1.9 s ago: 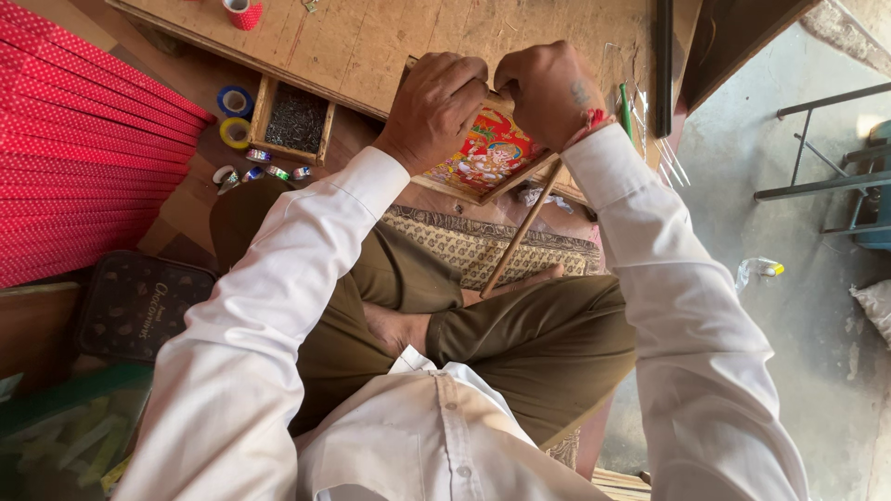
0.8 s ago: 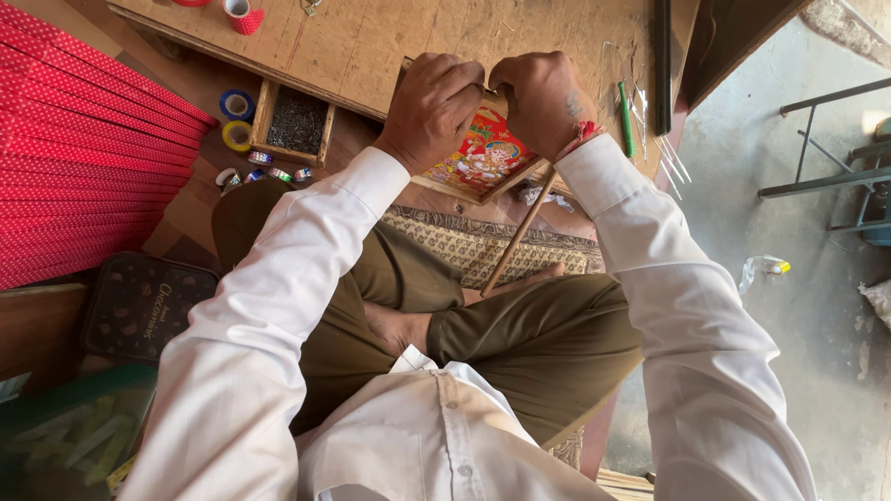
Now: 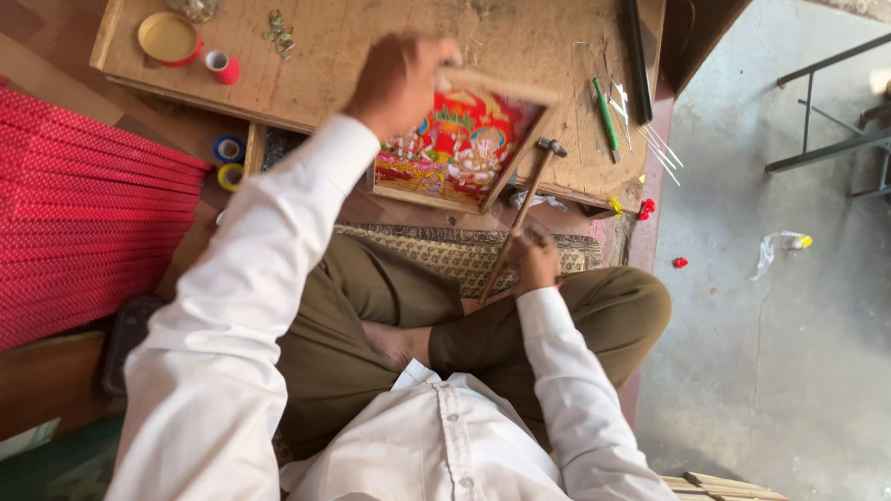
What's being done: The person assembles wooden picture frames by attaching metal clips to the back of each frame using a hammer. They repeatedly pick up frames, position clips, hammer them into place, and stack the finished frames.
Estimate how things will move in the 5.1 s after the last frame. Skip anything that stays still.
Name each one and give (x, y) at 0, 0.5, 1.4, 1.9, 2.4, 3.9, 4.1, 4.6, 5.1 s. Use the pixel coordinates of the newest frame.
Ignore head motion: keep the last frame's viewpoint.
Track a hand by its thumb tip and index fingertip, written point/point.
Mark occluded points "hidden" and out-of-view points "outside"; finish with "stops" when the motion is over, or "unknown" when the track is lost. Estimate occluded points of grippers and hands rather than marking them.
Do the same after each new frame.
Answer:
wooden frame with red deity picture and grey back: (457, 139) (481, 20) (444, 92) (444, 92) (444, 92) (444, 110) stops
small hammer with wooden handle: (521, 216) (513, 217) (518, 217) (514, 219) (512, 221) (530, 218) (495, 225) (480, 231) (479, 227)
left hand: (448, 72)/(453, 62) (443, 24)/(446, 37) (283, 172)/(293, 167) (283, 174)/(290, 170) (277, 155)/(282, 155) (439, 151)/(440, 155) (443, 157)/(443, 158) stops
right hand: (519, 227)/(523, 220) (502, 234)/(495, 231) (503, 232)/(496, 233) (501, 231)/(494, 233) (499, 231)/(492, 231) (512, 247)/(504, 245) (492, 265)/(487, 263) (481, 270)/(489, 261) (484, 263)/(489, 256)

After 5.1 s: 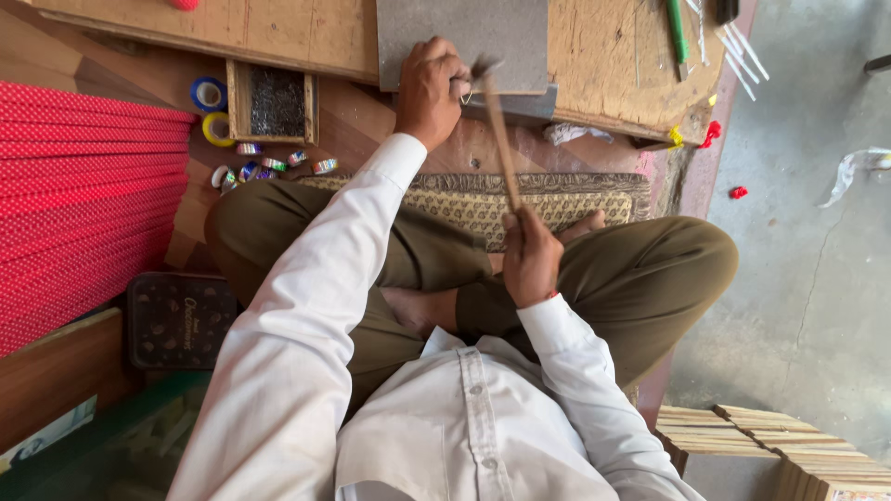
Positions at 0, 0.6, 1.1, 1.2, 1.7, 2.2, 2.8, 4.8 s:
wooden frame with red deity picture and grey back: (464, 25) (463, 24) (466, 23) (467, 20) (465, 20) (465, 23) outside hidden
small hammer with wooden handle: (507, 167) (528, 164) (528, 160) (499, 167) (508, 163) (518, 153) (575, 154) (550, 183)
left hand: (463, 80)/(462, 85) (447, 87)/(457, 71) (451, 86)/(460, 71) (452, 87)/(461, 71) (452, 87)/(461, 68) (449, 86)/(458, 67) (463, 95)/(461, 92) unknown
right hand: (513, 214)/(518, 204) (519, 223)/(523, 208) (513, 217)/(521, 203) (506, 216)/(513, 205) (513, 211)/(519, 200) (516, 214)/(520, 207) (570, 165)/(550, 164) (715, 436)/(724, 471)

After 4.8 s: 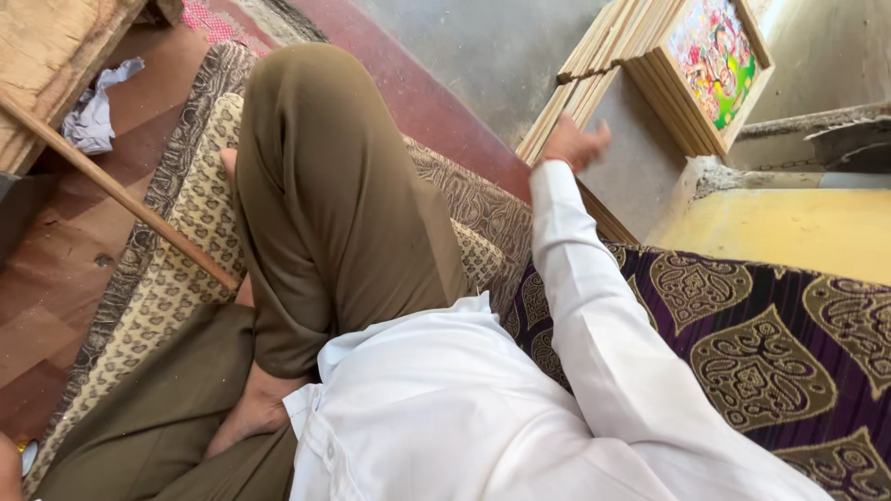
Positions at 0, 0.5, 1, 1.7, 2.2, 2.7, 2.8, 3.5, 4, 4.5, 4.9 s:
wooden frame with red deity picture and grey back: (635, 156) (636, 155) (653, 117) outside outside outside outside outside outside outside outside
right hand: (563, 109)/(595, 120) (581, 156)/(587, 193) (623, 77)/(622, 83) (86, 145)/(27, 144) (122, 308)/(61, 292) outside outside outside outside outside outside

